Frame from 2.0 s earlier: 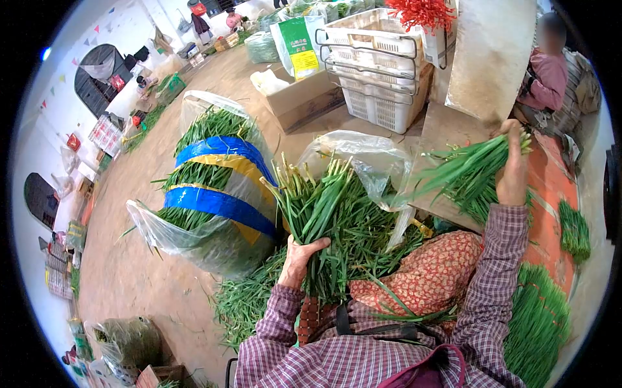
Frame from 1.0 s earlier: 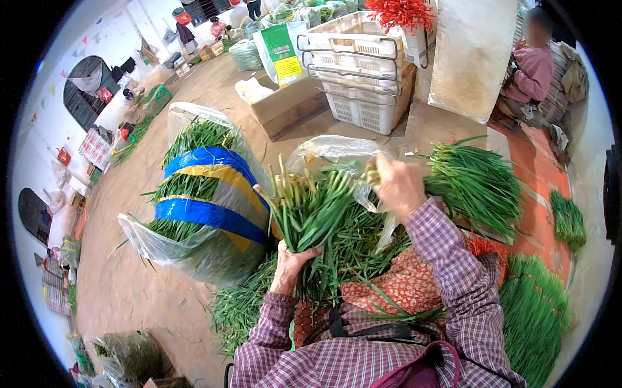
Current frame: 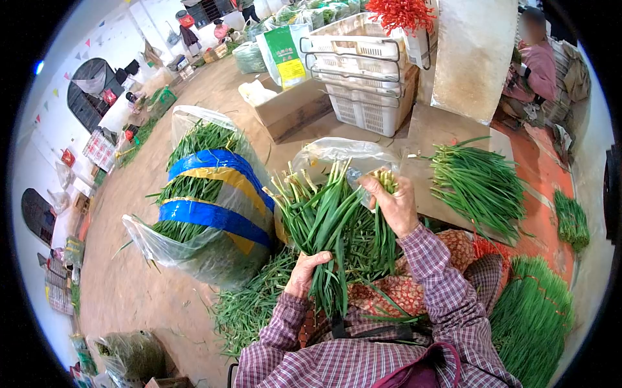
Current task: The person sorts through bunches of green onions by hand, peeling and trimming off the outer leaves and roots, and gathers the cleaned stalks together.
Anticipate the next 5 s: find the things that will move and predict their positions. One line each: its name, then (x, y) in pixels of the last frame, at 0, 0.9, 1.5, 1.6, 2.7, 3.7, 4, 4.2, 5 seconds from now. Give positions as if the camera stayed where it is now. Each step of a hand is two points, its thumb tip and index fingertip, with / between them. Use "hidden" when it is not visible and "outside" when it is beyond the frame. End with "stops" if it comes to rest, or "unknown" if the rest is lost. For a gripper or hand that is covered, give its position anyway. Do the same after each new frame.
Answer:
bunch of untrimmed green onions: (319, 228) (310, 232) (297, 237) (297, 236) (302, 234) (302, 236) (306, 236) (310, 237) (322, 241)
bunch of cleaned green onions: (385, 218) (383, 220) (397, 217) (393, 220) (379, 237) (379, 229) (371, 229) (365, 228) (359, 235)
left hand: (329, 257)/(330, 239) (311, 261)/(317, 249) (291, 266)/(309, 258) (291, 265)/(309, 258) (295, 267)/(310, 260) (296, 268)/(316, 258) (314, 267)/(325, 260) (329, 266)/(330, 255) (340, 268)/(339, 254)
right hand: (364, 180)/(364, 187) (345, 186)/(354, 178) (367, 168)/(368, 173) (359, 173)/(361, 177) (343, 196)/(357, 201) (359, 178)/(355, 183) (348, 185)/(340, 184) (352, 181)/(344, 180) (332, 201)/(327, 194)

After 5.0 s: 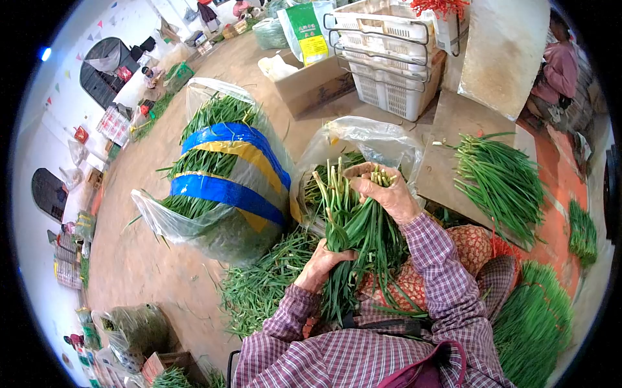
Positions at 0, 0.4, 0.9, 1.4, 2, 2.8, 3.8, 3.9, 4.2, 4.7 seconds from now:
bunch of untrimmed green onions: (338, 225) (330, 221) (332, 223) (335, 223) (327, 221) (316, 214) (309, 212) (318, 212) (329, 219) (328, 214)
bunch of cleaned green onions: (379, 223) (382, 215) (460, 183) (409, 194) (382, 229) (407, 214) (442, 186) (404, 220) (377, 233) (389, 232)
left hand: (355, 255)/(355, 240) (352, 262)/(356, 246) (347, 257)/(349, 249) (353, 253)/(348, 231) (348, 248)/(344, 231) (331, 237)/(337, 235) (329, 235)/(327, 218) (338, 239)/(334, 217) (345, 241)/(344, 224) (332, 233)/(338, 222)
right hand: (354, 185)/(348, 176) (391, 154)/(383, 157) (479, 111)/(479, 128) (398, 128)/(401, 133) (340, 196)/(353, 182) (378, 173)/(374, 170) (441, 126)/(435, 121) (361, 182)/(369, 165) (335, 201)/(352, 190) (351, 202)/(362, 193)

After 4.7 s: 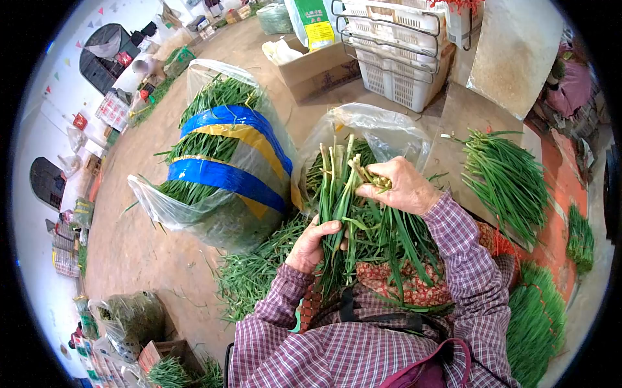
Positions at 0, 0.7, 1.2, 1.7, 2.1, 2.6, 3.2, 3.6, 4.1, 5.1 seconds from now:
bunch of untrimmed green onions: (334, 204) (337, 206) (340, 212) (293, 210) (324, 210) (300, 213) (321, 221) (325, 221) (299, 220) (296, 221)
bunch of cleaned green onions: (398, 225) (384, 224) (380, 230) (433, 184) (382, 219) (413, 193) (376, 223) (376, 221) (420, 191) (416, 199)
left hand: (338, 223)/(344, 211) (350, 224)/(347, 210) (353, 204)/(347, 184) (295, 187)/(300, 181) (331, 195)/(335, 191) (298, 190)/(307, 189) (330, 202)/(339, 203) (333, 200)/(343, 193) (301, 192)/(315, 194) (290, 187)/(300, 187)
right hand: (361, 191)/(372, 183) (348, 180)/(369, 177) (352, 184)/(361, 185) (466, 131)/(460, 128) (352, 174)/(358, 174) (437, 125)/(430, 123) (344, 177)/(360, 177) (350, 175)/(352, 169) (444, 119)/(435, 118) (413, 134)/(408, 136)

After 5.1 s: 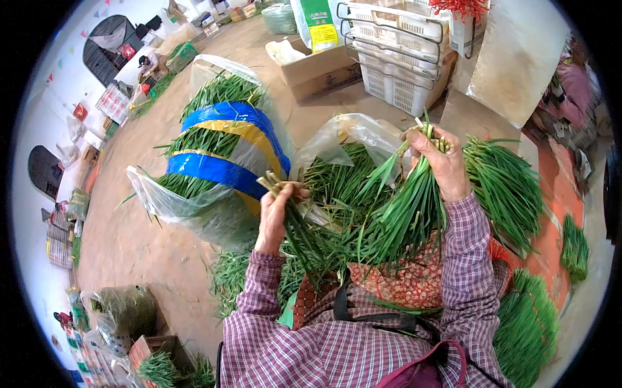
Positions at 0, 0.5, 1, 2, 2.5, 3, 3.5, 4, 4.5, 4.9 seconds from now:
bunch of untrimmed green onions: (294, 218) (328, 215) (312, 218) (292, 231) (298, 230) (303, 229) (330, 219) (325, 223) (327, 214) (324, 224)
bunch of cleaned green onions: (413, 199) (390, 209) (370, 231) (357, 230) (359, 226) (372, 222) (370, 222) (370, 228) (372, 234) (371, 234)
left hand: (289, 185)/(299, 185) (356, 198)/(358, 192) (342, 203)/(338, 196) (320, 221)/(317, 205) (306, 200)/(325, 190) (324, 204)/(337, 193) (345, 213)/(346, 204) (335, 211)/(342, 207) (330, 202)/(332, 196) (327, 199)/(333, 203)
right hand: (412, 136)/(407, 138) (372, 159)/(369, 163) (344, 190)/(359, 187) (333, 181)/(332, 176) (340, 179)/(338, 180) (343, 176)/(343, 170) (340, 180)/(347, 177) (337, 193)/(344, 189) stops

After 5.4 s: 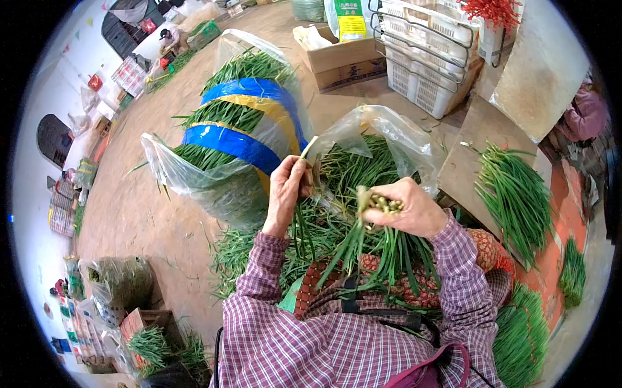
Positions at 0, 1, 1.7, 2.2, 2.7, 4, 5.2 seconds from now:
bunch of cleaned green onions: (389, 241) (446, 245) (456, 256) (459, 251) (423, 260) (468, 224) (406, 228)
left hand: (302, 160)/(311, 166) (399, 260)/(406, 248) (350, 238)/(357, 235) (373, 247)/(369, 242) (392, 219)/(387, 215) (383, 228)/(377, 215) (282, 186)/(274, 160)
right hand: (366, 216)/(366, 209) (479, 211)/(472, 201) (527, 213)/(517, 214) (495, 219)/(489, 212) (397, 221)/(403, 212) (483, 197)/(483, 192) (375, 177)/(390, 172)

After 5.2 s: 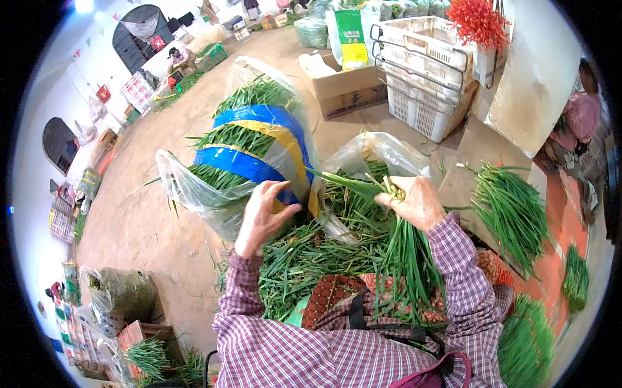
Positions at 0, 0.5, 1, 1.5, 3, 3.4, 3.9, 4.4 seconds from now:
bunch of cleaned green onions: (406, 242) (398, 233) (389, 231) (397, 234) (402, 237) (410, 256) (402, 249) (401, 259)
single green onion stalk: (355, 184) (304, 182) (347, 200) (362, 201) hidden hidden hidden hidden
left hand: (293, 206)/(287, 182) (301, 178)/(305, 169) (350, 201)/(347, 190) (364, 207)/(358, 198) (376, 203)/(369, 196) (312, 164)/(317, 152) (419, 222)/(417, 191) (418, 241)/(420, 214)
right hand: (378, 197)/(391, 192) (373, 181)/(382, 170) (358, 184)/(372, 179) (370, 184)/(375, 173) (381, 187)/(387, 188) (377, 223)/(387, 220) (387, 180)/(385, 171) (416, 138)/(412, 141)

